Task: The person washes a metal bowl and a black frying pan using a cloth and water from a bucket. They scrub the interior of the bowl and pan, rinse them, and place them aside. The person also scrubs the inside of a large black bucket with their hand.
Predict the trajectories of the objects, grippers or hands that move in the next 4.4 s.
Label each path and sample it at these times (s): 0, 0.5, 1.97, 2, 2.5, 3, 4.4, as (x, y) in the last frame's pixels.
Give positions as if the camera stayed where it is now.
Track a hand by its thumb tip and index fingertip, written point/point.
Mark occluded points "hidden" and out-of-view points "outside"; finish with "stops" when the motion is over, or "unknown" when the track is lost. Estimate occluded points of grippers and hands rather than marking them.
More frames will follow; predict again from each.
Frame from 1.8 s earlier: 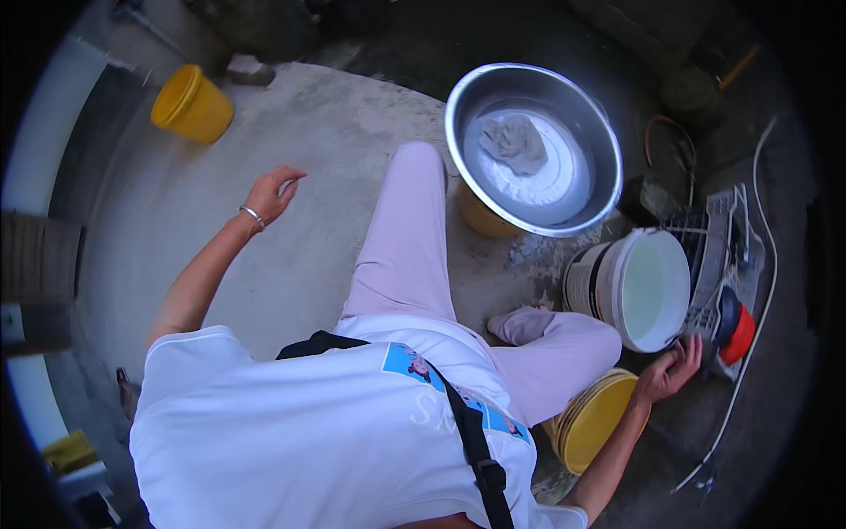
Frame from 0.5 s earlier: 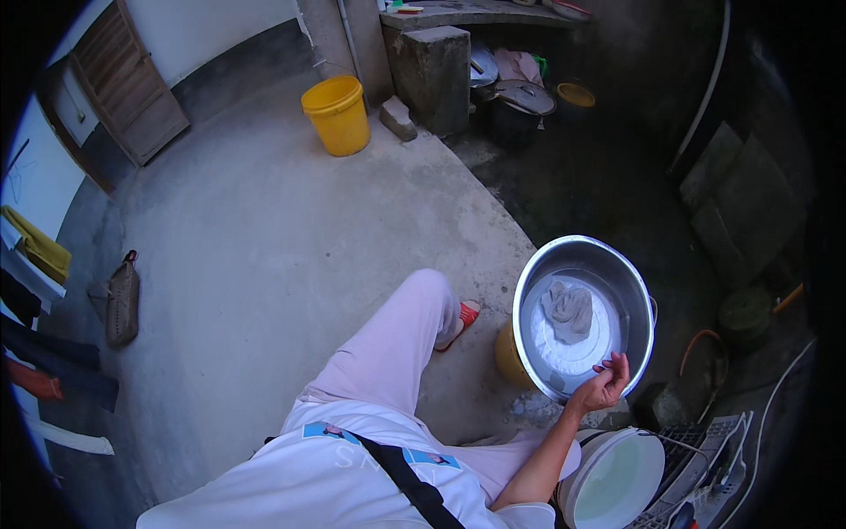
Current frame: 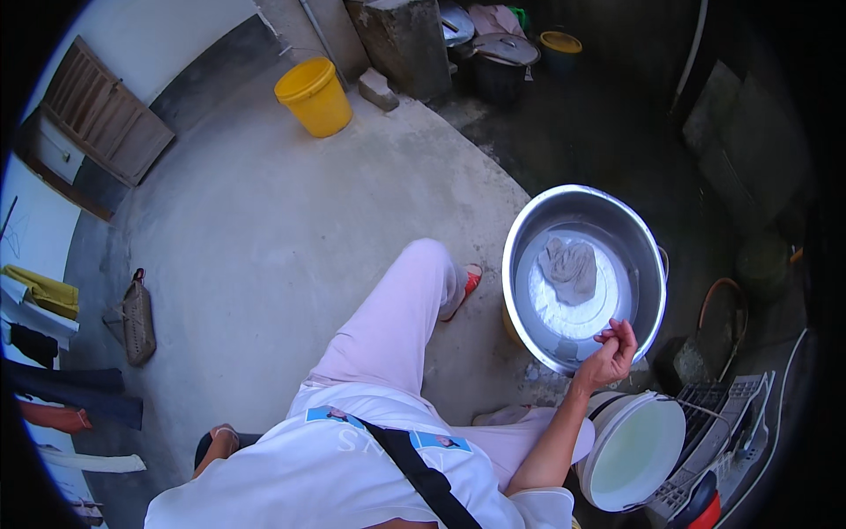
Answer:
large black bucket: (227, 452) (247, 351) (380, 188) (377, 188) (375, 181) (359, 165) (365, 178)
dark scrubbing cloth: hidden hidden (737, 431) (737, 431) (737, 431) (737, 431) (763, 425)
left hand: (238, 432)/(231, 430) (256, 320)/(250, 311) (326, 218)/(322, 205) (325, 217)/(322, 205) (320, 222)/(318, 209) (314, 214)/(314, 208) (324, 219)/(328, 209)
right hand: (621, 340)/(629, 323) (617, 344)/(623, 328) (663, 515)/(673, 508) (665, 516)/(674, 508) (707, 490)/(708, 487) (734, 459)/(731, 460) (751, 446)/(752, 443)

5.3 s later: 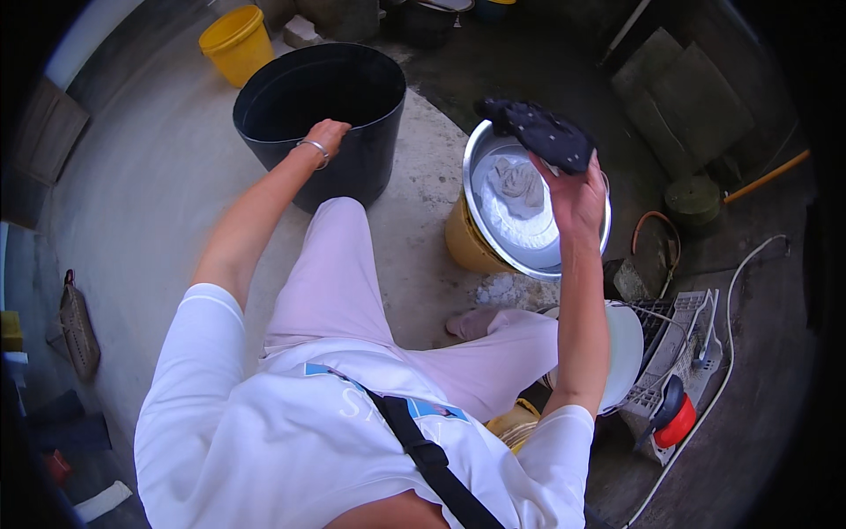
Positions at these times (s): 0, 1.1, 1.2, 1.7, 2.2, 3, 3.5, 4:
large black bucket: (321, 122) (363, 138) (359, 137) (346, 146) (359, 160) (337, 140) (342, 145) (345, 146)
dark scrubbing cloth: (542, 132) (358, 130) (365, 141) (368, 165) (366, 190) (363, 199) (355, 245) (335, 196)
left hand: (332, 139)/(345, 128) (316, 206)/(330, 205) (325, 213)/(336, 213) (334, 182)/(344, 170) (306, 126)/(312, 116) (307, 110)/(316, 104) (310, 110)/(319, 102) (319, 106)/(326, 103)
right hand: (594, 153)/(577, 131) (380, 108)/(369, 118) (373, 121)/(370, 130) (370, 163)/(385, 153) (373, 199)/(372, 192) (369, 198)/(383, 192) (356, 270)/(353, 259) (333, 204)/(334, 200)

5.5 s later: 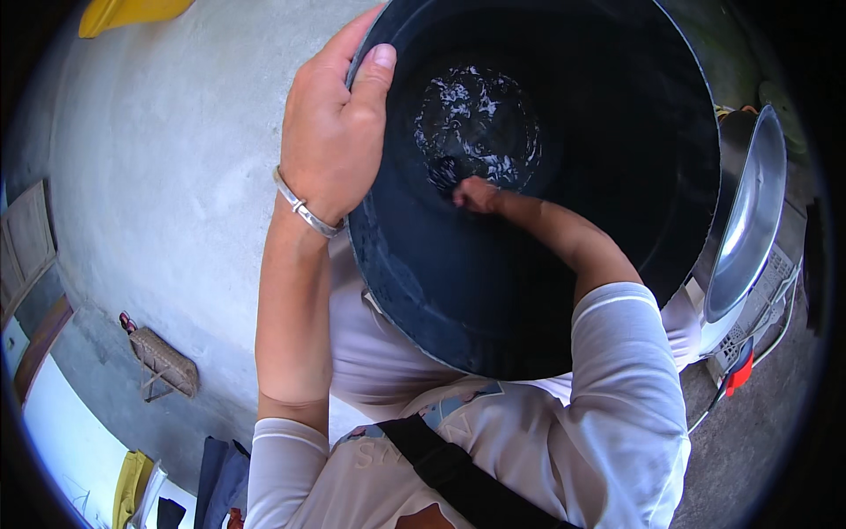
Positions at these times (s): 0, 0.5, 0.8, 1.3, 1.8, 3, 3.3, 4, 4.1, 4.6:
large black bucket: (533, 179) (529, 176) (532, 179) (524, 178) (522, 174) (538, 176) (531, 167) (527, 156) (528, 158) (521, 160)
dark scrubbing cloth: (448, 175) (399, 134) (427, 178) (408, 125) (419, 83) (425, 131) (442, 83) (463, 85) (447, 88) (447, 91)
left hand: (393, 51)/(387, 19) (392, 45)/(388, 14) (403, 39)/(401, 9) (392, 49)/(390, 18) (397, 49)/(391, 18) (380, 53)/(382, 19) (401, 48)/(396, 18) (402, 48)/(395, 17) (406, 44)/(399, 13) (399, 49)/(391, 21)
right hand: (460, 194)/(457, 196) (395, 145)/(398, 137) (431, 187)/(429, 189) (400, 151)/(403, 148) (404, 92)/(414, 83) (411, 151)/(410, 136) (416, 100)/(437, 75) (456, 103)/(453, 92) (445, 113)/(442, 104) (450, 112)/(442, 101)

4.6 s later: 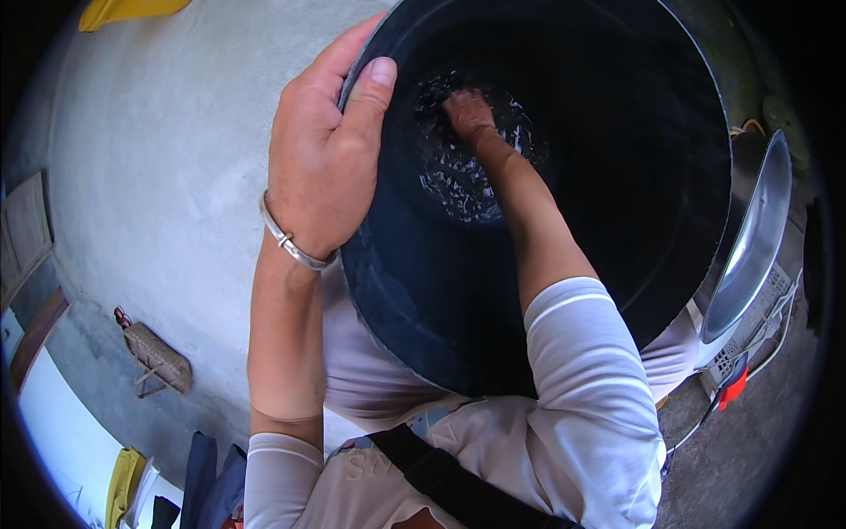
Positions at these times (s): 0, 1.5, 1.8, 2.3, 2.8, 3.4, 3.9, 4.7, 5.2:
large black bucket: (534, 189) (527, 187) (543, 194) (544, 198) (543, 197) (510, 207) (506, 213) (521, 193) (522, 186)
dark scrubbing cloth: (456, 95) (476, 100) (432, 132) (433, 95) (443, 83) (536, 107) (473, 176) (439, 166) (496, 85)
left hand: (407, 59)/(400, 24) (399, 63)/(401, 21) (397, 60)/(407, 17) (416, 52)/(415, 18) (416, 48)/(414, 12) (390, 56)/(418, 7) (379, 65)/(399, 15) (389, 58)/(401, 15) (395, 51)/(415, 12)
right hand: (458, 117)/(451, 105) (470, 130)/(475, 122) (421, 140)/(421, 132) (410, 131)/(417, 105) (405, 113)/(417, 93) (538, 135)/(532, 120) (455, 207)/(459, 202) (441, 181)/(441, 175) (489, 116)/(492, 106)

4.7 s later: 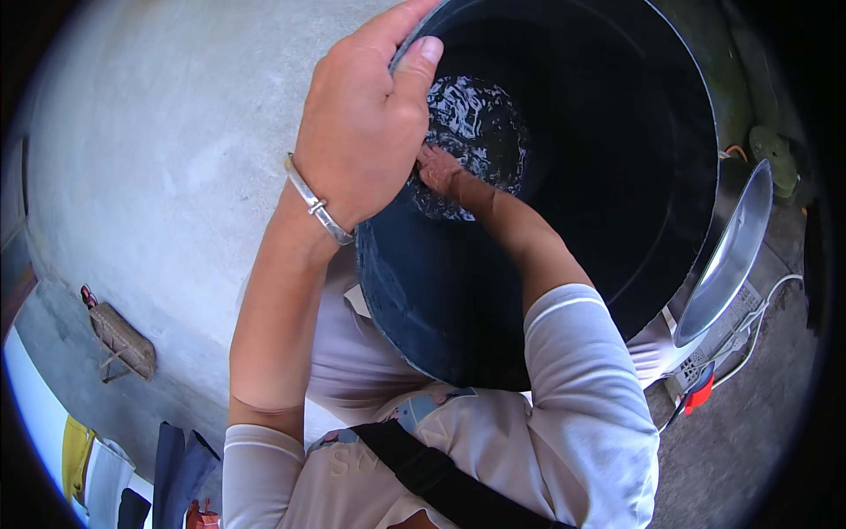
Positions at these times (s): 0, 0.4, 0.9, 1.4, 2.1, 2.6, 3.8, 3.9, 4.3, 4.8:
large black bucket: (537, 185) (538, 179) (539, 176) (535, 178) (532, 183) (529, 187) (524, 195) (519, 195) (525, 186) (518, 182)
dark scrubbing cloth: (423, 159) (488, 86) (438, 125) (441, 132) (486, 128) (516, 127) (448, 155) (466, 145) (499, 132) (493, 116)
right hand: (423, 174)/(424, 168) (478, 115)/(482, 105) (437, 139)/(442, 139) (428, 146)/(428, 140) (428, 146)/(425, 142) (490, 152)/(497, 144) (448, 168)/(445, 163) (468, 153)/(466, 149) (485, 153)/(493, 142) (483, 139)/(496, 120)

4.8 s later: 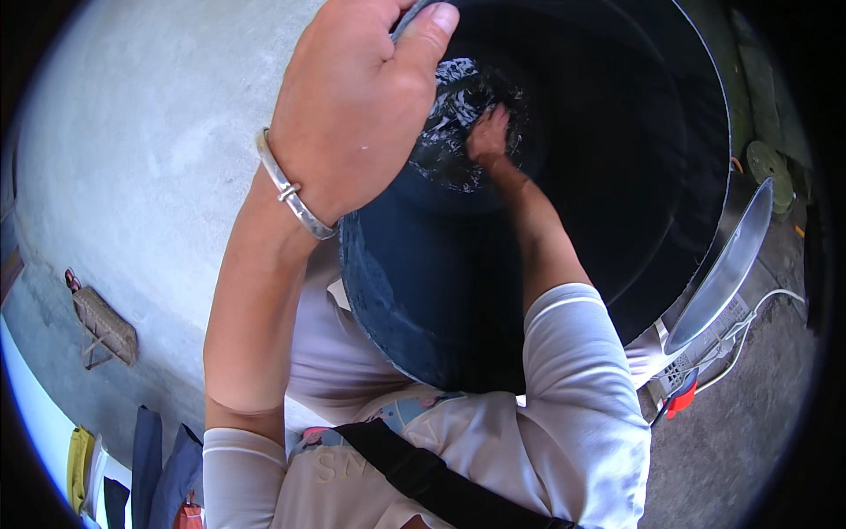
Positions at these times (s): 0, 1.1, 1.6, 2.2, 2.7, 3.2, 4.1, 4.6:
large black bucket: (534, 183) (557, 176) (553, 179) (537, 197) (528, 213) (524, 195) (529, 185) (563, 191)
dark scrubbing cloth: (492, 106) hidden (494, 74) (486, 163) hidden hidden hidden (430, 128)
left hand: (457, 9)/outside (477, 3)/outside outside (472, 11)/outside (460, 12)/outside (439, 18)/outside (459, 9)/outside (472, 5)/outside
right hand: (480, 129)/(494, 110) (419, 106)/(410, 96) (492, 105)/(485, 88) (470, 174)/(480, 164) (397, 138)/(395, 126) (422, 137)/(413, 130) (424, 101)/(420, 94) (429, 133)/(417, 133)

